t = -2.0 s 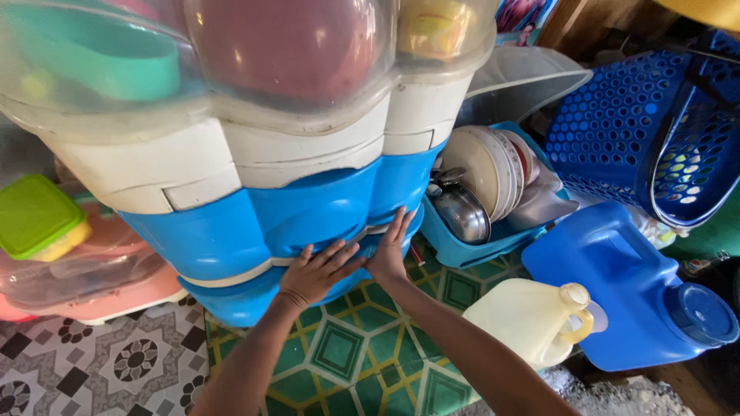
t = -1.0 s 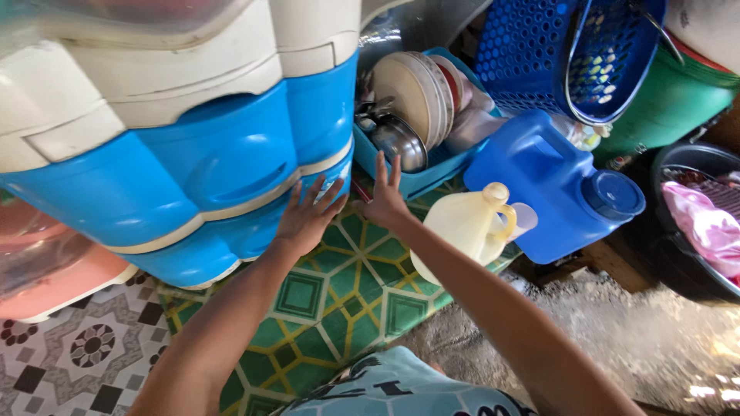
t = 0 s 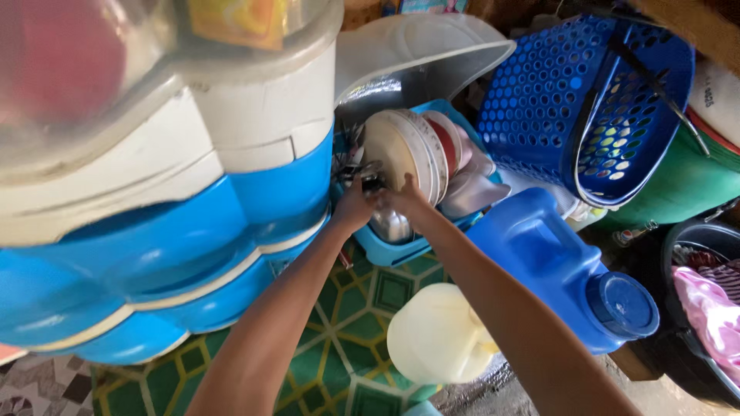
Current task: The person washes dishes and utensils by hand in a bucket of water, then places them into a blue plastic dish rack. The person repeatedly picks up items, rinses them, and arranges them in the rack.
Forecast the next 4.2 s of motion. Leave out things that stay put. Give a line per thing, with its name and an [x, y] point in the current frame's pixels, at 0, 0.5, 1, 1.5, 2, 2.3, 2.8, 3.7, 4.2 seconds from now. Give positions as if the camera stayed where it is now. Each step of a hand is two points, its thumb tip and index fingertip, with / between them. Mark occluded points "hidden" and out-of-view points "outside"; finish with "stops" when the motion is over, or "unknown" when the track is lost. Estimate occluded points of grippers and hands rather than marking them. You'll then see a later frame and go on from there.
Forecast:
bunch of metal cutlery: [368, 177] [367, 173] [371, 180] [369, 177] [359, 178] [356, 178] [352, 145] [346, 139] [338, 134]
left hand: [376, 198]/[356, 174] [370, 186]/[356, 178] [357, 180]/[354, 181] [349, 164]/[353, 171] [339, 157]/[327, 166] [332, 154]/[327, 159] [339, 146]/[338, 133] [332, 144]/[321, 136] [331, 146]/[333, 144]
right hand: [381, 194]/[407, 174] [392, 184]/[400, 178] [401, 161]/[377, 166] [398, 148]/[369, 170] [387, 159]/[355, 177] [382, 155]/[356, 170] [371, 140]/[358, 145] [390, 148]/[366, 150] [384, 124]/[356, 135]

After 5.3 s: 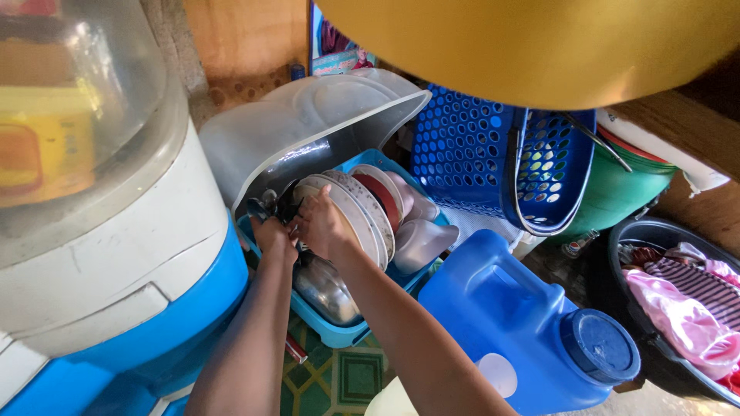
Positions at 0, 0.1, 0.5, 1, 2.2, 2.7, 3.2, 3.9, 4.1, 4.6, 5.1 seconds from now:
bunch of metal cutlery: [277, 209] [276, 209] [278, 214] [277, 196] [269, 222] [270, 210] [261, 212] [269, 217] [273, 215] [265, 216] [274, 214]
left hand: [271, 217]/[258, 213] [269, 219]/[257, 215] [278, 226]/[275, 223] [286, 215]/[289, 201] [315, 250]/[315, 251] [263, 222]/[245, 221] [260, 234]/[258, 229] [313, 240]/[312, 230] [275, 208]/[274, 211] [263, 229]/[247, 230] [294, 229]/[253, 208]
right hand: [327, 185]/[305, 195] [329, 187]/[308, 196] [330, 184]/[313, 197] [317, 186]/[300, 195] [287, 199]/[289, 202] [305, 205]/[304, 206] [324, 202]/[309, 209] [311, 236]/[316, 230] [312, 215]/[315, 218] [327, 247]/[324, 244] [319, 240]/[319, 225]

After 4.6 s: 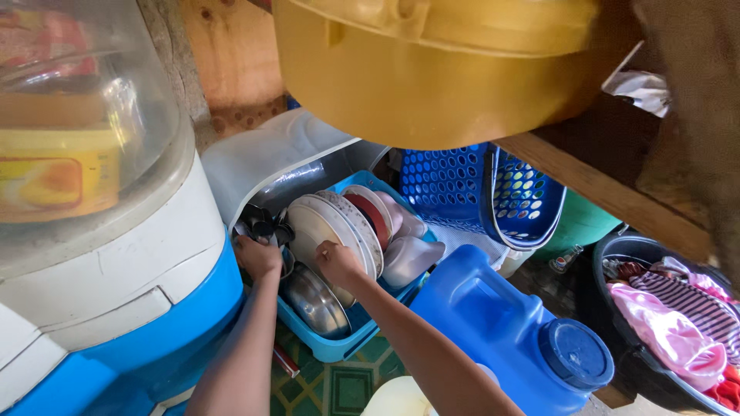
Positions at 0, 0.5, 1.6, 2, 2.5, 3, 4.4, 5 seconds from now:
bunch of metal cutlery: [264, 228] [272, 225] [259, 249] [259, 249] [259, 249] [259, 249] hidden hidden
left hand: [262, 240]/[246, 241] [291, 240]/[253, 220] [326, 307]/[323, 261] [337, 370]/[322, 314] outside/[392, 360] outside outside outside
right hand: [321, 257]/[318, 255] [312, 250]/[313, 236] [320, 306]/[338, 258] [306, 375]/[342, 321] outside/[446, 389] outside outside outside

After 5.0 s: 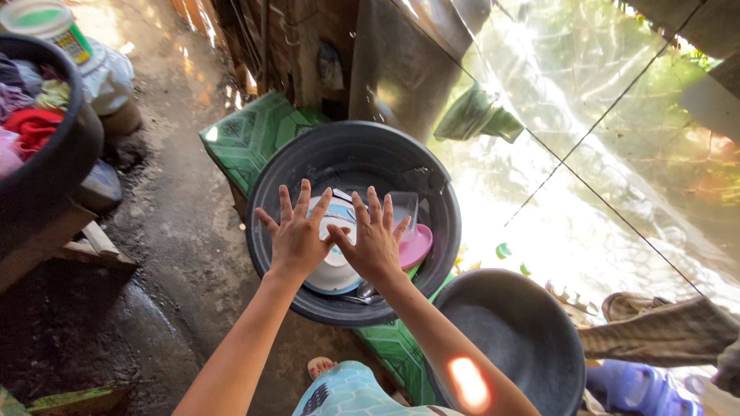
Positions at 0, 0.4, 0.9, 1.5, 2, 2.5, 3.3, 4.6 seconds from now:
metal spoon: hidden hidden [368, 217] [367, 220] [340, 206] [292, 180] [54, 265] outside
left hand: [348, 231]/[329, 191] [356, 234]/[346, 197] [352, 234]/[347, 203] [354, 233]/[346, 206] [345, 200]/[337, 180] [259, 179]/[267, 166] [24, 300]/[53, 298] outside
right hand: [328, 230]/[355, 196] [352, 230]/[370, 207] [358, 229]/[365, 229] [362, 229]/[360, 236] [335, 227]/[331, 210] [282, 206]/[277, 186] [43, 293]/[38, 273] outside

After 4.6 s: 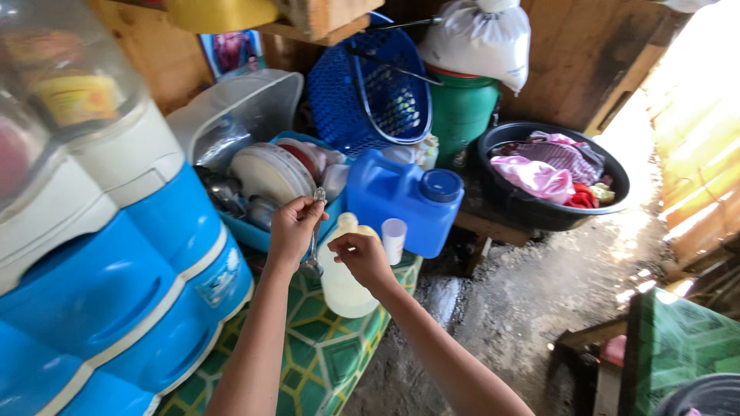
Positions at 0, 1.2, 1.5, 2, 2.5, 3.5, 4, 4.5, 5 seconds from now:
metal spoon: [314, 231] [271, 187] [271, 189] [267, 200] [264, 192] hidden hidden [246, 178] [249, 181]
left hand: [322, 203]/[327, 206] [270, 198]/[276, 208] [242, 168]/[249, 202] [245, 138]/[244, 156] [257, 157]/[249, 172] [243, 153]/[244, 160] [253, 165]/[255, 165] [248, 177]/[250, 184] [239, 180]/[239, 182]
right hand: [340, 248]/[330, 245] [276, 194]/[276, 201] [277, 203]/[274, 201] [272, 212]/[273, 212] [277, 208]/[276, 204] [253, 140]/[248, 154] [256, 147]/[251, 163] [253, 157]/[252, 175] [258, 164]/[257, 182]

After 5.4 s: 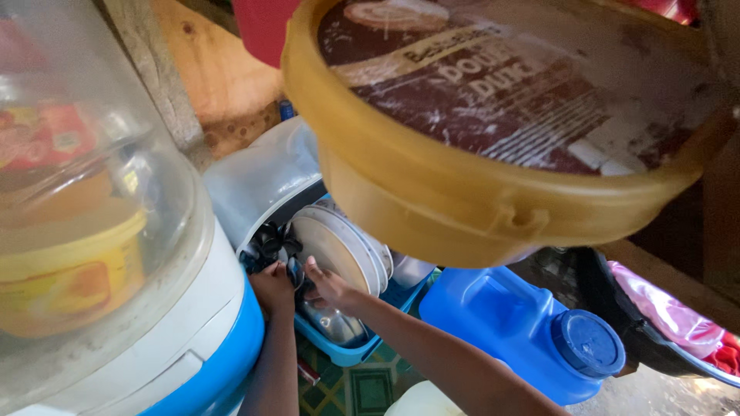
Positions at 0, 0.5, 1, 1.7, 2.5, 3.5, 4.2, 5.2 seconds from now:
left hand: [284, 262]/[280, 262] [287, 265]/[286, 265] [281, 256]/[263, 257] [281, 280]/[299, 268] [292, 318]/[297, 307] outside outside outside
right hand: [312, 258]/[305, 270] [306, 239]/[283, 252] [296, 247]/[290, 258] [277, 296]/[262, 278] [262, 384]/[261, 357] outside outside outside

